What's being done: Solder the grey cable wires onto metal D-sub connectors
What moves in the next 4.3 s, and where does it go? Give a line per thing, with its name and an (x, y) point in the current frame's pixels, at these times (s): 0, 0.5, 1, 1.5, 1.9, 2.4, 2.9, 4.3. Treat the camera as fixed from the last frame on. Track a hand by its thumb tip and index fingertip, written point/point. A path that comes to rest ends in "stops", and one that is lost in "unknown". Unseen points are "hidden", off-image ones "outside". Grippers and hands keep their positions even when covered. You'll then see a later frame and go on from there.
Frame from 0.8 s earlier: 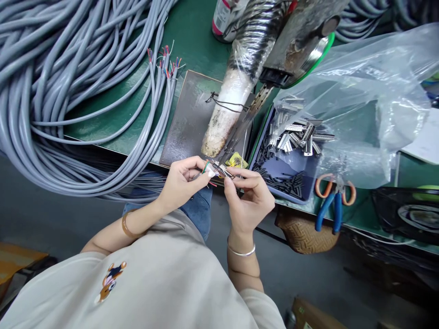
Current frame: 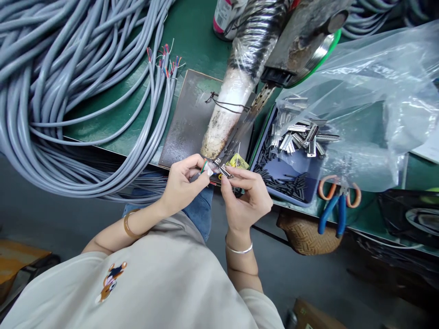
metal D-sub connector: (223, 170) (223, 169) (222, 176) (221, 179) (217, 170) stops
grey multicore cable: (194, 175) (195, 176) (195, 180) (193, 183) (195, 176) (196, 177) stops
left hand: (217, 174)/(207, 176) (217, 174)/(210, 176) (225, 186)/(210, 180) (219, 183)/(207, 184) (222, 177)/(206, 178) (214, 171)/(208, 177) (217, 179)/(209, 180) (216, 177)/(207, 181)
right hand: (221, 176)/(225, 183) (221, 176)/(225, 182) (229, 181)/(230, 185) (227, 191)/(232, 194) (220, 183)/(222, 189) (220, 178)/(223, 182) (223, 183)/(226, 189) (219, 182)/(220, 189)

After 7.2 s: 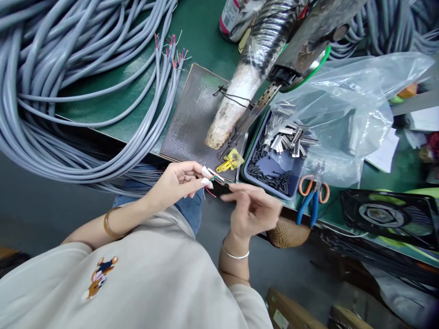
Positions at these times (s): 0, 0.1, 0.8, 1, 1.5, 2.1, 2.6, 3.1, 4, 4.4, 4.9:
metal D-sub connector: (216, 176) (215, 175) (214, 177) (213, 171) (218, 163) (224, 158) (220, 162) (221, 159) (220, 162) (223, 169) (222, 170)
grey multicore cable: (194, 179) (193, 178) (194, 178) (193, 174) (196, 169) (199, 166) (197, 169) (199, 168) (197, 171) (198, 175) (196, 178)
thin silver solder wire: (239, 170) (261, 165) (256, 159) (257, 158) (250, 152) (243, 146) (241, 148) (242, 146) (241, 146) (266, 159) (251, 155)
left hand: (214, 185)/(208, 180) (215, 187)/(209, 181) (219, 186)/(205, 180) (217, 181)/(203, 175) (217, 172)/(203, 170) (217, 162)/(209, 164) (217, 168)/(212, 166) (213, 165)/(214, 168) (213, 170)/(212, 170) (223, 180)/(212, 178) (220, 185)/(209, 179)
right hand: (240, 192)/(240, 194) (262, 211)/(257, 210) (264, 192)/(254, 194) (272, 195)/(286, 191) (220, 176)/(220, 179) (222, 170)/(224, 172) (223, 174)/(225, 177) (221, 170)/(223, 173) (220, 173)/(222, 177) (253, 187)/(257, 181) (217, 181)/(217, 184)

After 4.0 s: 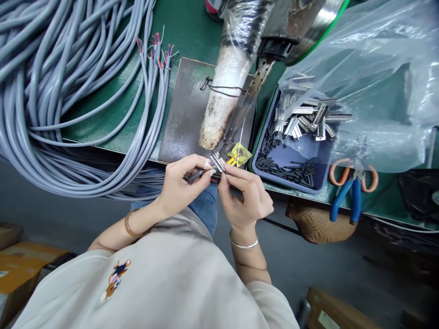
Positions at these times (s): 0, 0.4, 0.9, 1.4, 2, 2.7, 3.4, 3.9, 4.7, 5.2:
metal D-sub connector: (218, 163) (221, 170) (219, 171) (213, 167) (205, 167) (219, 173) (216, 161) (219, 160) (219, 164) (219, 159)
grey multicore cable: (195, 175) (195, 179) (193, 183) (190, 179) (185, 182) (195, 182) (192, 174) (194, 170) (194, 174) (195, 169)
thin silver solder wire: (240, 142) (268, 154) (251, 151) (252, 148) (251, 165) (260, 156) (248, 145) (248, 141) (246, 143) (248, 139)
left hand: (212, 172)/(211, 172) (221, 183)/(211, 181) (218, 189)/(208, 182) (204, 182)/(200, 171) (193, 188)/(191, 183) (219, 188)/(209, 184) (215, 173)/(202, 173) (216, 171)/(207, 167) (219, 175)/(206, 176) (215, 167)/(208, 171)
right hand: (221, 174)/(222, 179) (257, 189)/(260, 181) (217, 184)/(217, 187) (268, 185)/(281, 181) (232, 214)/(232, 217) (270, 194)/(267, 192) (221, 178)/(223, 184) (226, 171)/(227, 177) (227, 175)/(229, 179) (222, 172)/(225, 179)

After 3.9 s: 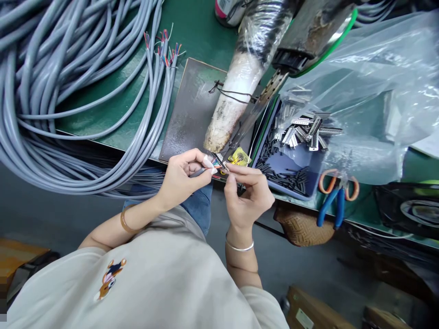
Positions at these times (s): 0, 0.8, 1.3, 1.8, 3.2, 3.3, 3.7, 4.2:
metal D-sub connector: (222, 164) (222, 167) (221, 162) (224, 162) (221, 161) (221, 162) (229, 185) (225, 192)
grey multicore cable: (197, 172) (197, 175) (198, 171) (198, 170) (197, 171) (197, 172) (200, 186) (195, 191)
left hand: (219, 174)/(209, 170) (223, 178)/(208, 178) (217, 170)/(211, 173) (216, 169)/(213, 173) (212, 168)/(209, 171) (214, 169)/(209, 171) (224, 192)/(220, 182) (220, 198)/(212, 195)
right hand: (227, 175)/(229, 181) (229, 179)/(231, 183) (224, 175)/(227, 182) (223, 173)/(227, 180) (219, 175)/(221, 181) (221, 176)/(224, 183) (228, 186)/(232, 189) (230, 185)/(231, 189)

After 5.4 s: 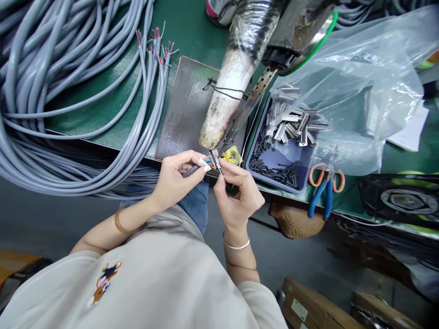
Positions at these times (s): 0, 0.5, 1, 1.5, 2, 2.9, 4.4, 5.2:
metal D-sub connector: (216, 162) (219, 158) (219, 159) (219, 157) (216, 158) (219, 172) (209, 170) (239, 242)
grey multicore cable: (191, 170) (193, 165) (193, 168) (193, 169) (193, 170) (191, 190) (187, 179) (217, 244)
thin silver solder wire: hidden hidden hidden hidden hidden (233, 157) (257, 172) (266, 143)
left hand: (211, 169)/(205, 170) (213, 162)/(206, 166) (212, 164)/(209, 169) (207, 162)/(209, 172) (207, 164)/(209, 171) (197, 189)/(210, 180) (201, 182)/(206, 177) (221, 238)/(226, 247)
right hand: (218, 176)/(219, 181) (220, 170)/(221, 171) (218, 172)/(222, 177) (219, 168)/(221, 171) (218, 169)/(221, 174) (223, 184)/(225, 191) (224, 211)/(222, 206) unknown

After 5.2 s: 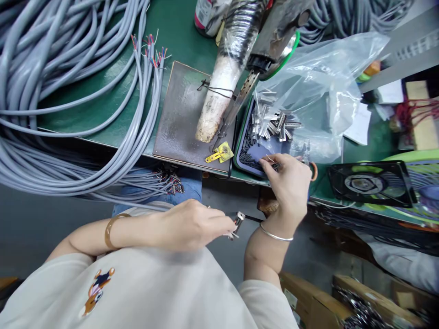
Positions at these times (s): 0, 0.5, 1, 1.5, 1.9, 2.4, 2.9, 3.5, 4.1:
metal D-sub connector: (237, 224) (209, 169) (213, 167) (210, 171) (206, 161) (211, 154) (217, 149) (215, 148) (215, 152)
grey multicore cable: (218, 228) (188, 173) (192, 178) (191, 187) (188, 181) (190, 166) (193, 159) stops
thin silver solder wire: (254, 137) (257, 125) (231, 144) (226, 152) (230, 149) (231, 142) hidden hidden hidden
small black heat-shrink sleeve: hidden (279, 153) (219, 176) (204, 180) (209, 177) hidden hidden hidden hidden
left hand: (221, 222)/(226, 231) (206, 174)/(201, 174) (208, 177)/(208, 179) (200, 189)/(210, 180) (203, 178)/(205, 178) (204, 164)/(200, 167) (206, 154)/(205, 158) (206, 155)/(203, 160) (206, 160)/(204, 164)

